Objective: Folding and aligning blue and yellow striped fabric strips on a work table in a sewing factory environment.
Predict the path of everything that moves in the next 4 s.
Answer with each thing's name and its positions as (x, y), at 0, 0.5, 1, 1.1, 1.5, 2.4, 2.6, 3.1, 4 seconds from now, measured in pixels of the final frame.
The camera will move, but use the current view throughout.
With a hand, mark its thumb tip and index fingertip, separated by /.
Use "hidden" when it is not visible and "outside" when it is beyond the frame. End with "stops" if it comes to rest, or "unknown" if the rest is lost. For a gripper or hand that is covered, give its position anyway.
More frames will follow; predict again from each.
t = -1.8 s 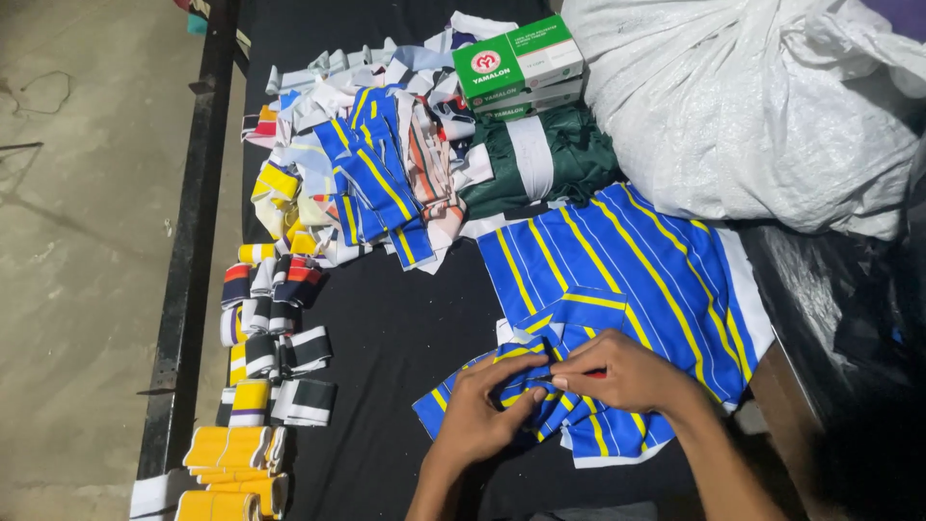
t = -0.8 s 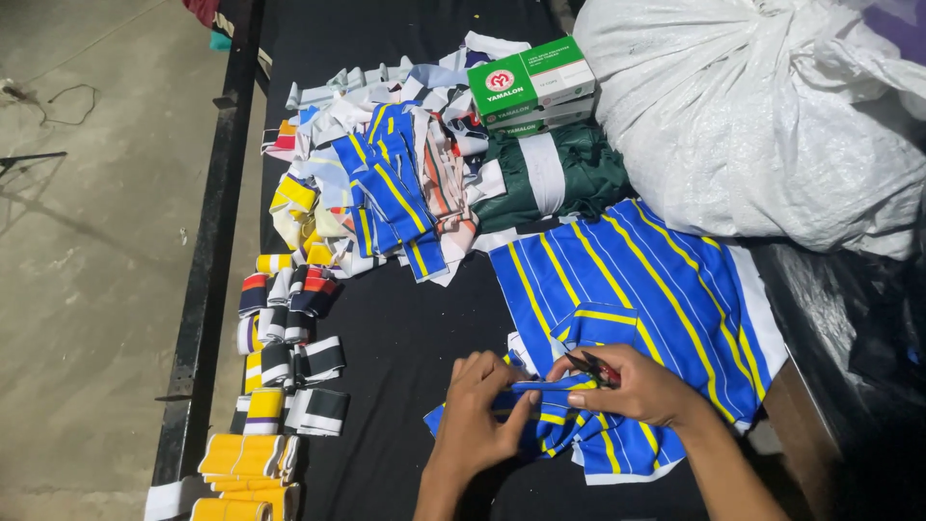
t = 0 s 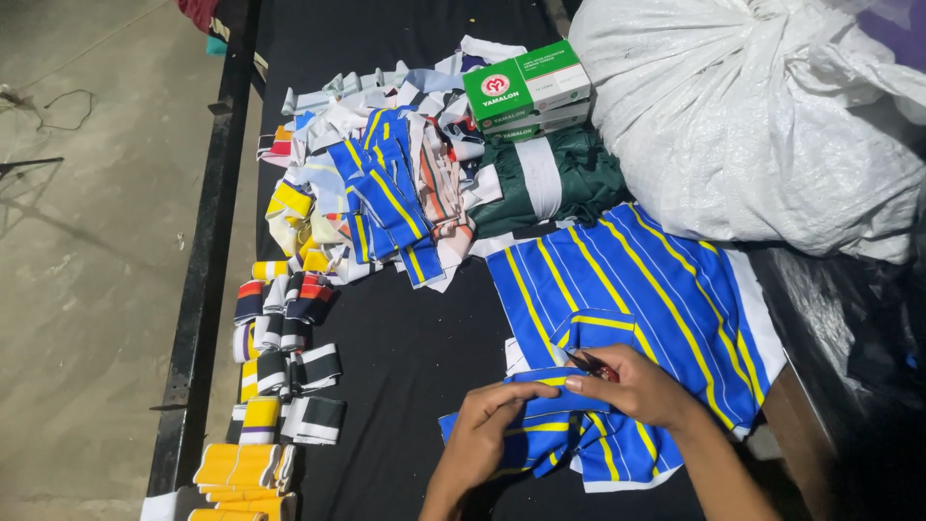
blue and yellow striped fabric piece: (547, 408) (557, 404) (561, 400) (561, 398) (562, 397) (549, 409) stops
small red and black thread snips: (593, 366) (592, 362) (613, 348) (617, 345) (622, 336) (587, 386) (587, 378) (586, 380) (586, 390)
left hand: (518, 394)/(555, 394) (537, 399)/(561, 400) (557, 411)/(561, 411) (559, 413)/(564, 417) (547, 407)/(552, 413) (537, 397)/(535, 375) (538, 400)/(536, 374) (542, 401)/(541, 379) (542, 401)/(543, 391)
right hand: (566, 382)/(580, 396) (567, 377)/(588, 389) (584, 358)/(580, 364) (587, 358)/(584, 366) (586, 346)/(584, 352) (575, 374)/(555, 395) (573, 365)/(556, 390) (571, 358)/(568, 392) (566, 401)/(549, 397)

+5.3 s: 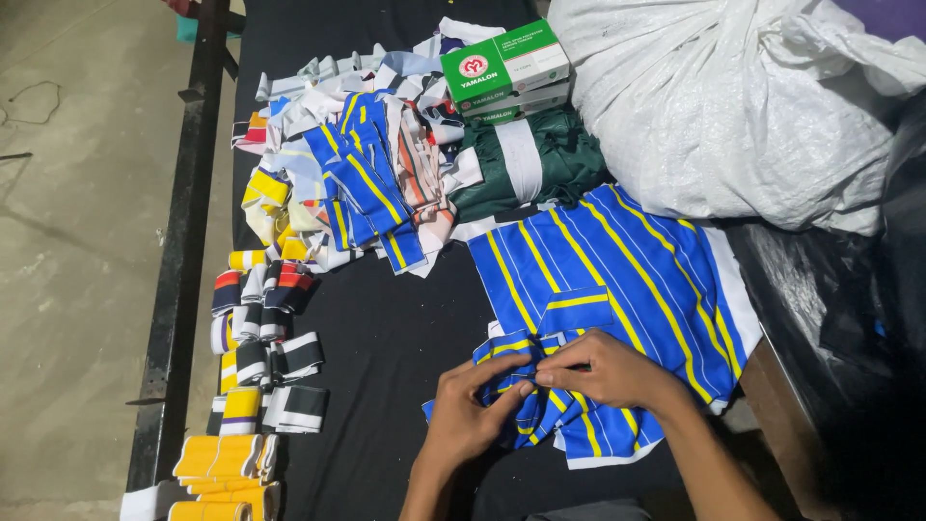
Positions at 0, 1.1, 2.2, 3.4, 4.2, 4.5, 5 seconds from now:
left hand: (531, 384)/(528, 358) (529, 383)/(527, 354) (535, 384)/(533, 355) (512, 376)/(514, 366) (527, 400)/(530, 370) stops
right hand: (536, 380)/(547, 397) (536, 378)/(536, 387) (536, 381)/(529, 385) (536, 381)/(528, 380) (535, 388)/(568, 402) (535, 391)/(555, 407) (537, 391)/(560, 408)

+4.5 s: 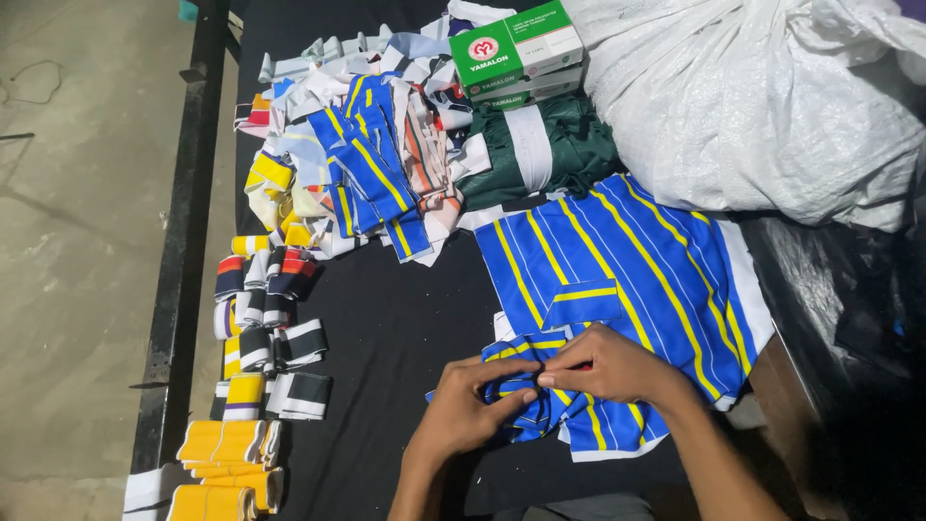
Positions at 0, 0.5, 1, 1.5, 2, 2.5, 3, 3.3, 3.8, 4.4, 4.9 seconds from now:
small red and black thread snips: (574, 368) (576, 367) (578, 368) (576, 370) (577, 368) (577, 369) (580, 368) (577, 370) (576, 370) (585, 363) (586, 353)
left hand: (535, 393)/(539, 367) (536, 394)/(541, 363) (540, 396)/(545, 365) (544, 396)/(548, 361) (543, 396)/(546, 360) (546, 396)/(548, 358) (544, 395)/(544, 351) (547, 397)/(549, 353) (546, 395)/(548, 351) (537, 388)/(537, 343) (524, 387)/(523, 347)
right hand: (540, 383)/(560, 400) (542, 383)/(565, 401) (544, 385)/(551, 399) (542, 387)/(553, 400) (543, 386)/(551, 398) (544, 386)/(561, 402) (546, 386)/(559, 401) (542, 386)/(562, 402) (542, 386)/(554, 401) (564, 377)/(544, 371) (557, 377)/(559, 368)

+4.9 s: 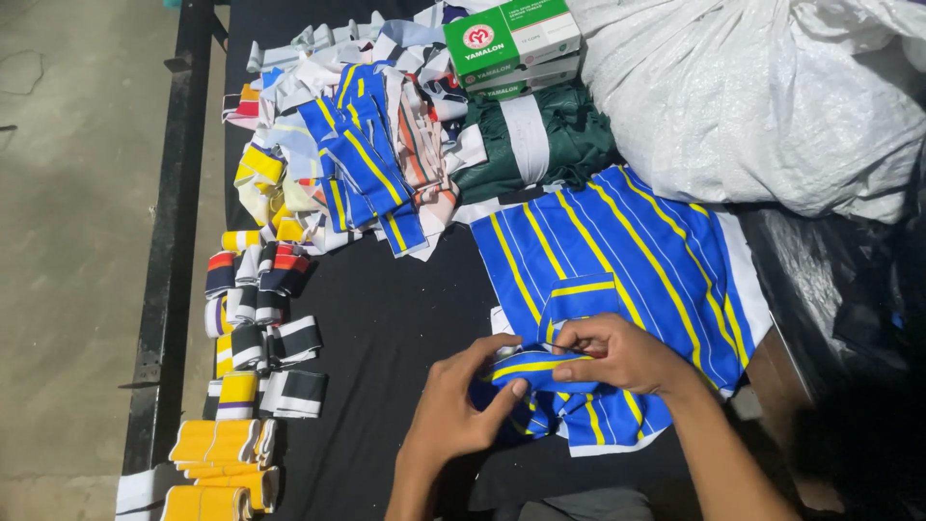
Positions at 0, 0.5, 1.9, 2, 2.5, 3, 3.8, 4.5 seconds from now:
small red and black thread snips: (584, 347) (587, 344) (587, 345) (571, 365) (574, 353) stops
left hand: (522, 383)/(521, 343) (491, 363)/(472, 376) (481, 361)/(517, 365) (482, 364)/(518, 357) (520, 367)/(519, 343) (527, 373)/(527, 347) stops
right hand: (555, 372)/(557, 363) (566, 363)/(558, 350) (562, 354)/(537, 345) (545, 377)/(524, 366) (551, 364)/(536, 355) (549, 368)/(536, 355) (544, 365)/(539, 371) (545, 366)/(533, 357)

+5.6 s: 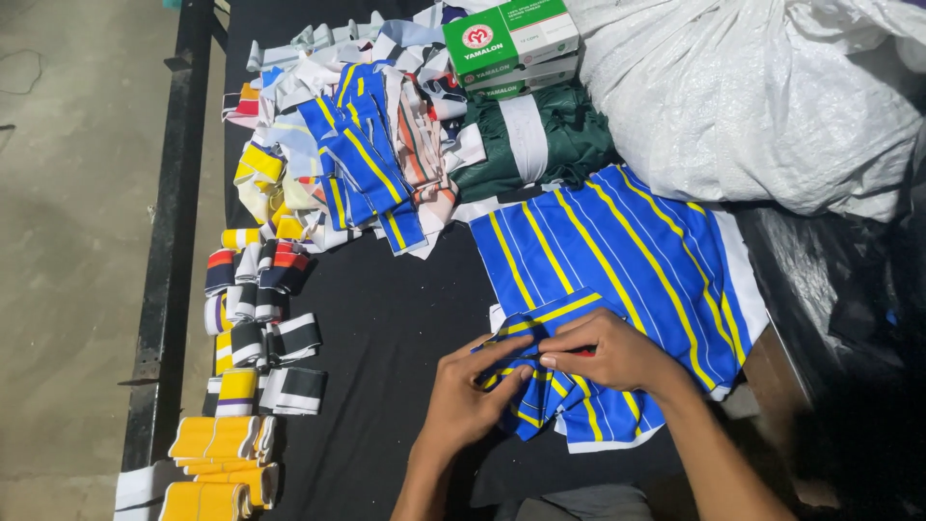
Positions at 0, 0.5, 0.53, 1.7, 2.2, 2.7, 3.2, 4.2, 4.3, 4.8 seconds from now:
left hand: (529, 369)/(530, 337) (534, 374)/(532, 336) (534, 374)/(533, 336) (514, 358)/(516, 350) (515, 361)/(520, 347) (525, 371)/(526, 349) (526, 372)/(530, 349) (532, 373)/(534, 347) (532, 373)/(534, 346) (523, 367)/(527, 342)
right hand: (542, 363)/(537, 364) (543, 365)/(534, 362) (542, 366)/(533, 363) (544, 360)/(528, 353) (544, 364)/(529, 349) (543, 365)/(528, 352) (544, 366)/(530, 356) (541, 368)/(528, 358) (541, 368)/(528, 359) (557, 358)/(538, 341)

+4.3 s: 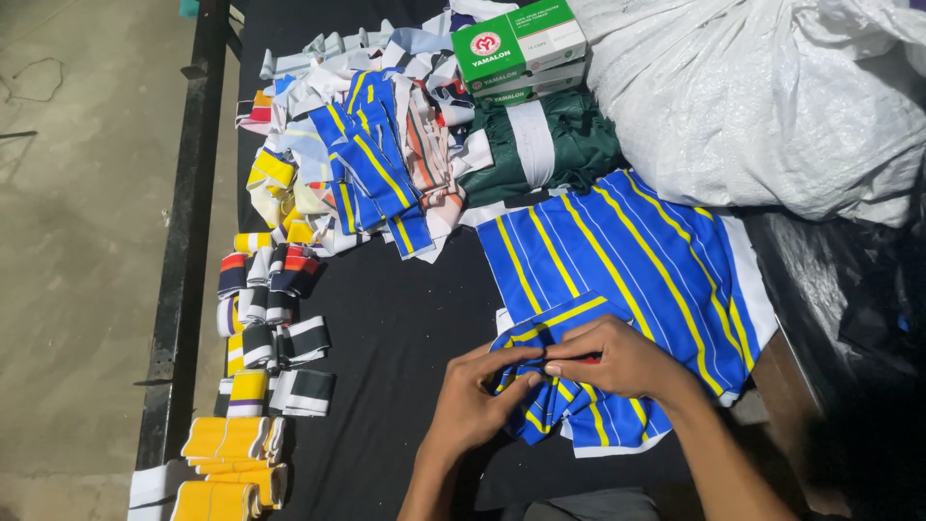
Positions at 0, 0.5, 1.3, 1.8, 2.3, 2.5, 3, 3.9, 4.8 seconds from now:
blue and yellow striped fabric piece: (543, 379) (540, 379) (531, 377) (522, 375) (517, 366) (518, 366) (526, 366) (544, 376) (538, 381)
small red and black thread snips: (579, 359) (585, 349) (581, 342) (587, 339) (587, 331) (590, 330) (589, 328) (587, 332) (581, 347)
left hand: (539, 376)/(540, 350) (529, 370)/(533, 346) (517, 365)/(518, 346) (481, 354)/(457, 364) (471, 337)/(479, 305) (467, 335)/(461, 294) (489, 350)/(496, 345) (507, 377)/(538, 385) (513, 375)/(530, 383)
right hand: (547, 371)/(534, 362) (564, 362)/(545, 344) (549, 363)/(543, 351) (558, 357)/(564, 357) (558, 348)/(559, 344) (562, 345)/(565, 343) (561, 344)/(557, 337) (558, 347)/(564, 345) (552, 368)/(559, 359)

